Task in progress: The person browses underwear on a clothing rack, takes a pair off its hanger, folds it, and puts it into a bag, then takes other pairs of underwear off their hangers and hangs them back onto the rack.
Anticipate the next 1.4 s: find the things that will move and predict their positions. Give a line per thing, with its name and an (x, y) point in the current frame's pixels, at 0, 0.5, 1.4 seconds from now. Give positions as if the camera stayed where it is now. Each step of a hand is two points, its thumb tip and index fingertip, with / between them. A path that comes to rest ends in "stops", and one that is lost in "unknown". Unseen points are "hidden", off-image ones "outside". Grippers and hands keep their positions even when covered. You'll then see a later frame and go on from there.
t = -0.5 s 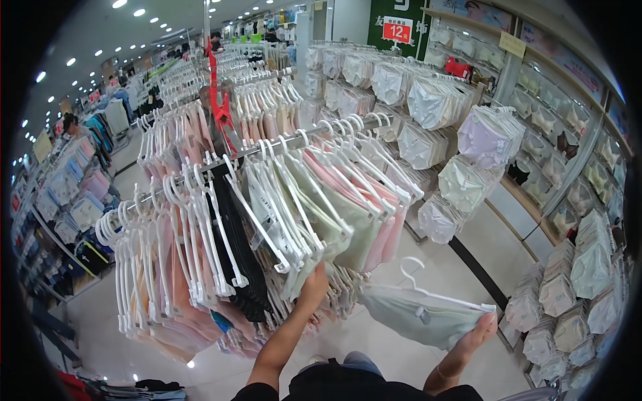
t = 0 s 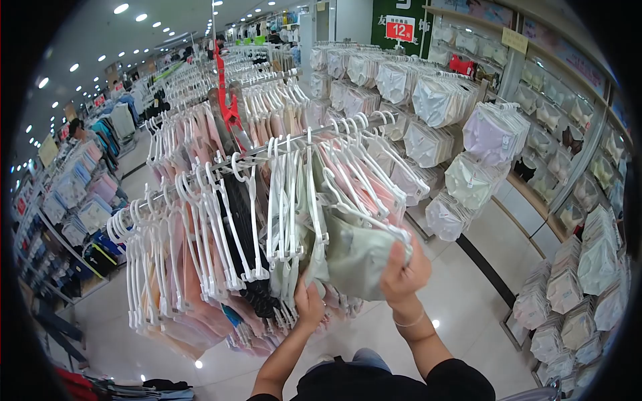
pale green underwear on white hanger: (359, 253) (335, 215) (335, 223)
left hand: (309, 281)/(310, 267) (318, 289)/(321, 282) (324, 290)/(326, 285)
right hand: (397, 239)/(399, 224) (353, 187)/(365, 169) (339, 235)/(349, 219)

